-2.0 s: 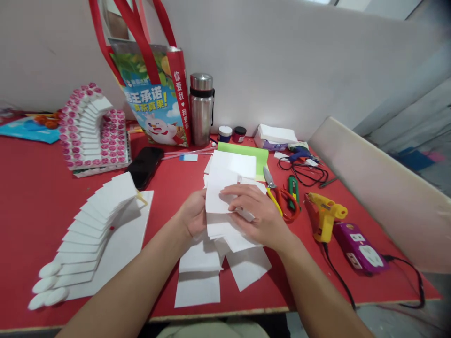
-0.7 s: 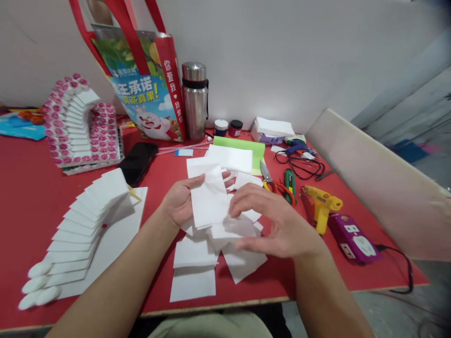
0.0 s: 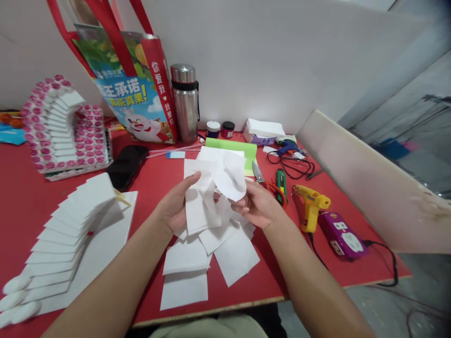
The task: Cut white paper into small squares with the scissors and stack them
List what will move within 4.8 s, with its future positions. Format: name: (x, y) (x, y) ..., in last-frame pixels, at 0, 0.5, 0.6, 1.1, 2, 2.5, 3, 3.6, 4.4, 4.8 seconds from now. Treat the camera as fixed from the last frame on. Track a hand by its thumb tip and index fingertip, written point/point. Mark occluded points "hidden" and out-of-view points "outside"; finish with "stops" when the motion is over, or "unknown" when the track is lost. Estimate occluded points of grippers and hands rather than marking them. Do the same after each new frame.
stack of white paper pieces: (201, 199) (196, 194) (196, 201) (211, 212) (187, 177) (208, 200) (217, 210) (177, 171) (181, 176) (217, 215)
white paper piece: (230, 178) (235, 201) (232, 202) (231, 191) hidden hidden hidden hidden hidden hidden
white paper piece: (185, 288) (185, 288) (185, 288) (185, 288) (185, 288) (210, 221) (218, 208) hidden hidden hidden
white paper piece: hidden hidden hidden hidden hidden hidden hidden (226, 214) (264, 197) (219, 233)
left hand: (200, 175)/(215, 180) (211, 188)/(209, 173) (212, 190)/(211, 177) (206, 178)/(227, 182) (174, 161)/(196, 155) (215, 185)/(230, 185) (206, 173)/(234, 183) (158, 152)/(184, 143) (168, 158)/(191, 154) (222, 186)/(242, 199)
right hand: (233, 178)/(233, 185) (245, 168)/(229, 171) (240, 180)/(230, 162) (233, 191)/(230, 171) (198, 273)/(192, 244) (228, 195)/(230, 191) (226, 184)/(226, 185) (220, 217)/(217, 202) (250, 175)/(255, 181) (225, 198)/(223, 185)

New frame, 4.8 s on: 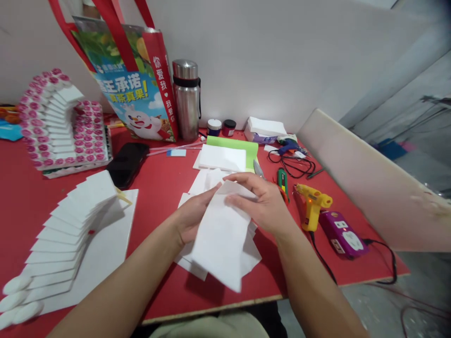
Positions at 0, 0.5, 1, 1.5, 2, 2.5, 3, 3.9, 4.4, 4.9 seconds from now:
stack of white paper pieces: (220, 214) (222, 223) (214, 194) (178, 170) (154, 163) (195, 183) (202, 188) (216, 204) (219, 219) (218, 219)
white paper piece: hidden hidden hidden hidden (218, 180) (243, 164) (263, 184) (264, 203) (214, 217) (218, 219)
left hand: (225, 185)/(245, 197) (236, 202)/(240, 197) (212, 176)/(228, 177) (166, 155)/(180, 141) (146, 153)/(144, 139) (188, 162)/(209, 161) (199, 168)/(219, 170) (217, 184)/(232, 189) (226, 184)/(244, 193) (231, 203)/(237, 199)
right hand: (229, 197)/(227, 184) (226, 195)/(225, 187) (240, 178)/(243, 173) (224, 205)/(221, 193) (223, 192)/(217, 190) (255, 168)/(264, 159) (281, 169)/(280, 174) (261, 183)/(256, 181) (228, 189)/(226, 189) (228, 188)/(226, 184)

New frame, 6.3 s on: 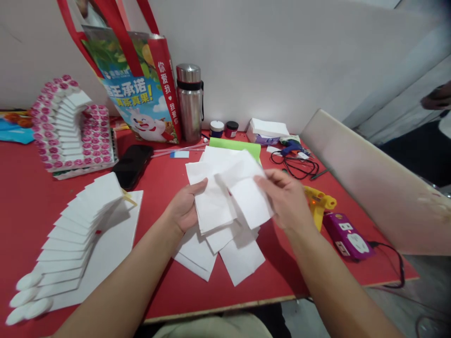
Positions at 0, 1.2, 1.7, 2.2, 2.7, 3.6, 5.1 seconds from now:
stack of white paper pieces: (211, 195) (212, 183) (190, 177) (189, 176) (199, 183) (222, 206) (179, 170)
white paper piece: (246, 188) (214, 180) hidden hidden hidden hidden hidden
white paper piece: hidden (245, 204) (245, 204) (241, 194) (243, 162) (225, 201) hidden
left hand: (211, 180)/(224, 181) (209, 173)/(227, 178) (176, 161)/(198, 155) (174, 160)/(196, 155) (187, 165)/(210, 164) (214, 172)/(235, 176) (166, 156)/(182, 143)
right hand: (256, 175)/(257, 177) (209, 199)/(207, 198) (262, 206)/(250, 204) (260, 202)/(258, 214) (264, 168)/(267, 172) (239, 175)/(236, 183) (252, 168)/(258, 173)

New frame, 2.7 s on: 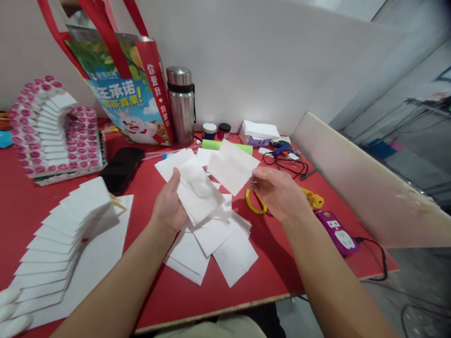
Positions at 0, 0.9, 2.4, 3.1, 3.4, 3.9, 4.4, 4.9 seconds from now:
stack of white paper pieces: (192, 186) (215, 209) (171, 174) (217, 211) (203, 203) (205, 204) (212, 204) (213, 204)
white paper piece: (232, 166) (216, 204) hidden hidden hidden hidden hidden hidden
white paper piece: hidden hidden (231, 177) (233, 167) (207, 178) (211, 193) (215, 199) (215, 200)
left hand: (179, 169)/(202, 167) (206, 175)/(228, 179) (157, 160)/(174, 147) (211, 189)/(225, 191) (192, 173)/(208, 168) (201, 181)/(218, 177) (206, 186)/(219, 178) (188, 171)/(220, 174)
right hand: (254, 170)/(257, 174) (230, 178)/(228, 186) (243, 170)/(249, 175) (240, 167)/(238, 166) (224, 184)/(227, 177) (222, 193)/(221, 170) (220, 194)/(216, 181) (217, 195)/(213, 187)

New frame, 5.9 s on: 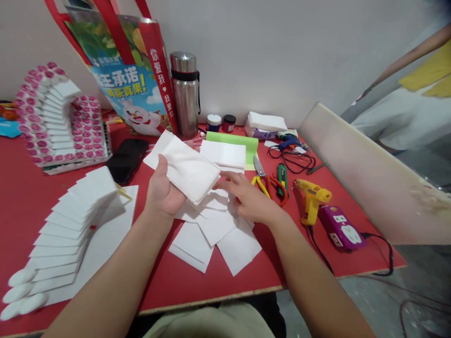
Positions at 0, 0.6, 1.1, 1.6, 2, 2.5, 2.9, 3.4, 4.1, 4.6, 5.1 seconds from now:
stack of white paper pieces: (183, 166) (210, 198) (223, 211) (201, 175) (173, 163) (176, 164) (217, 204) (222, 203) (181, 166) stops
white paper piece: (216, 200) (236, 222) (225, 211) hidden hidden hidden hidden hidden hidden hidden hidden
white paper piece: hidden hidden hidden hidden (213, 203) (229, 196) (226, 208) (223, 201) hidden hidden hidden
white paper piece: (216, 225) (216, 225) (216, 225) (216, 225) (216, 225) (216, 225) (216, 225) (216, 225) (216, 225) (216, 225) (221, 200)
left hand: (161, 152)/(186, 143) (213, 173)/(227, 178) (219, 176)/(235, 189) (193, 159)/(212, 156) (156, 149)/(175, 135) (162, 151)/(179, 142) (226, 183)/(238, 184) (230, 187)/(231, 183) (165, 152)/(181, 139) (167, 153)/(185, 140) (167, 152)/(187, 141)
right hand: (237, 200)/(212, 191) (233, 191)/(238, 184) (224, 185)/(226, 183) (243, 182)/(240, 179) (225, 199)/(213, 191) (238, 188)/(241, 185) (227, 179)/(228, 177) (228, 175)/(230, 176) (234, 244)/(217, 221) (231, 201)/(229, 206) (230, 198)/(233, 198)

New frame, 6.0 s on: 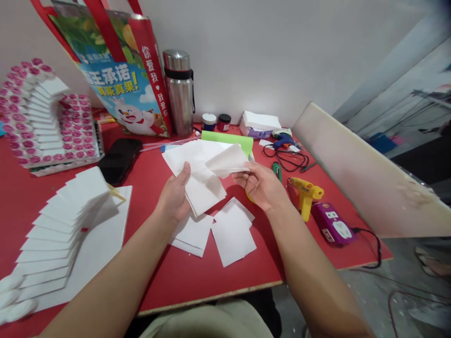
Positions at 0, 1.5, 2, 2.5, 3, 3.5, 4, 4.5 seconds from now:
stack of white paper pieces: (195, 177) (201, 182) (218, 202) (185, 167) (169, 160) (168, 160) (185, 171) (205, 185)
white paper piece: (227, 161) (229, 179) (220, 197) hidden hidden hidden hidden hidden
white paper piece: hidden hidden (182, 188) (182, 188) (182, 188) (215, 170) (245, 159) (258, 153)
left hand: (190, 162)/(202, 164) (201, 169)/(217, 171) (204, 167)/(231, 179) (172, 149)/(193, 140) (149, 143)/(167, 126) (150, 146)/(167, 129) (175, 155)/(198, 153) (200, 169)/(213, 170)
right hand: (244, 164)/(242, 165) (247, 164)/(251, 155) (224, 176)/(226, 172) (234, 171)/(235, 170) (206, 192)/(198, 186) (230, 168)/(228, 167) (261, 155)/(265, 154) (263, 151)/(269, 150)

